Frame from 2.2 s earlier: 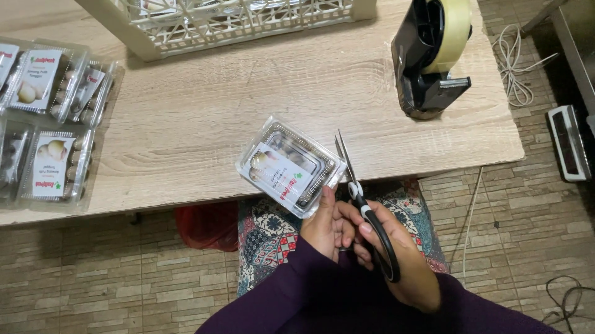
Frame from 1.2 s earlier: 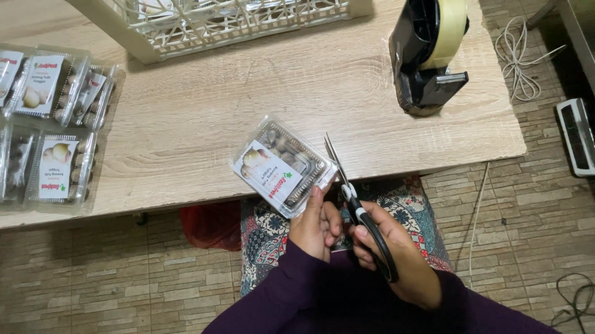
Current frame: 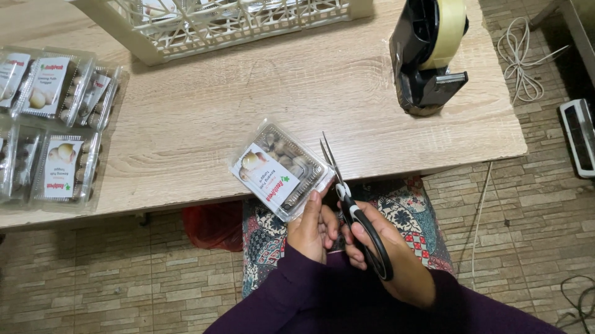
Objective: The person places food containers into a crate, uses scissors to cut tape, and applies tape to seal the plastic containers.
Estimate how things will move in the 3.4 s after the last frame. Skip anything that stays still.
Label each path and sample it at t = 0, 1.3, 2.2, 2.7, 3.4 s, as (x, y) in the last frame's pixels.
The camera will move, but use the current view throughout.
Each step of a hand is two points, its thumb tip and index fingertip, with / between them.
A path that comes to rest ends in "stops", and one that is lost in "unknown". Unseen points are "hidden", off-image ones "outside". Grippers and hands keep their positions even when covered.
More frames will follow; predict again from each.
black and grey scissors: (343, 192) (342, 193) (348, 112) (328, 107) (328, 107)
left hand: (312, 194)/(330, 179) (305, 194)/(323, 183) (288, 211)/(293, 201) (293, 210)/(298, 214) (271, 210)/(281, 219)
right hand: (353, 226)/(341, 212) (353, 230)/(345, 213) (375, 141)/(368, 107) (345, 141)/(342, 140) (330, 179)/(339, 188)

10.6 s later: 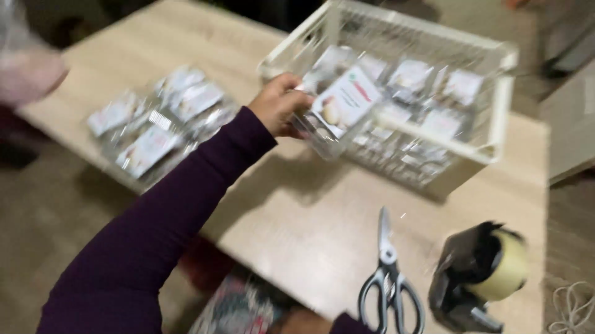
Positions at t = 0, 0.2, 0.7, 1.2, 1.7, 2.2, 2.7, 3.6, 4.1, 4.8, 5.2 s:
clear plastic garlic container with label: (340, 107) (324, 184) (320, 204) (321, 212) (318, 211) (315, 210) (303, 208) (319, 221) stops
black and grey scissors: (388, 256) (388, 256) (388, 256) (388, 256) (388, 256) (388, 256) (375, 221) (367, 202) stops
strip of clear tape: hidden hidden hidden hidden hidden hidden hidden hidden hidden (495, 316) outside
left hand: (312, 100)/(308, 86) (300, 177)/(296, 169) (299, 196)/(298, 184) (302, 201)/(304, 189) (259, 183)/(254, 155) (284, 215)/(276, 226) (266, 211)/(269, 217) (280, 223)/(280, 199) (349, 288)/(353, 283) (466, 331)/(461, 311) (469, 332)/(460, 307)
right hand: outside outside outside outside outside outside/(352, 318) (367, 277)/(374, 263) (359, 240)/(361, 221) outside (498, 317)/(489, 312) outside

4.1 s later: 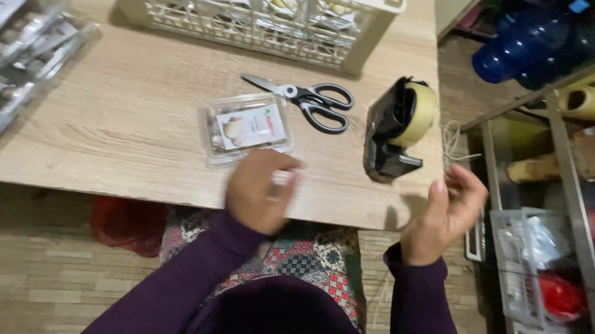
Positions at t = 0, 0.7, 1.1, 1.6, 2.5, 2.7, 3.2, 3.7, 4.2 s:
strip of clear tape: hidden (414, 149) (407, 186) (390, 199) (385, 200) (383, 202) (386, 200) (379, 202) (362, 240)
left hand: (296, 172)/(298, 167) (396, 168)/(389, 158) (397, 171)/(386, 157) (394, 171)/(385, 158) (394, 178)/(392, 179) (394, 178)/(391, 180) (395, 179)/(391, 179) (385, 184)/(380, 186) (361, 237)/(365, 221)
right hand: (440, 182)/(455, 170) (416, 149)/(409, 149) (417, 216)/(407, 215) (384, 232)/(374, 231) (376, 222)/(366, 220) (377, 221)/(365, 219) (383, 217)/(371, 218) (382, 216)/(372, 221) (361, 241)/(355, 235)

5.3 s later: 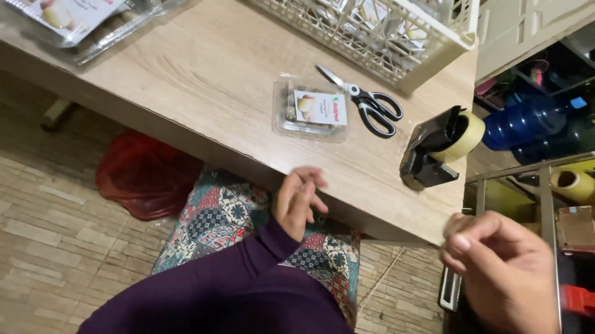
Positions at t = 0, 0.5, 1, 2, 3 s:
strip of clear tape: (437, 234) (396, 233) (378, 230) (353, 186) (318, 140)
left hand: (310, 183)/(320, 174) (351, 195)/(370, 202) (342, 179)/(358, 190) (322, 172)/(316, 177) (287, 133)/(273, 100)
right hand: (454, 242)/(460, 251) (433, 252)/(441, 264) (418, 256)/(427, 266) (387, 188)/(397, 188) (345, 143)/(368, 120)

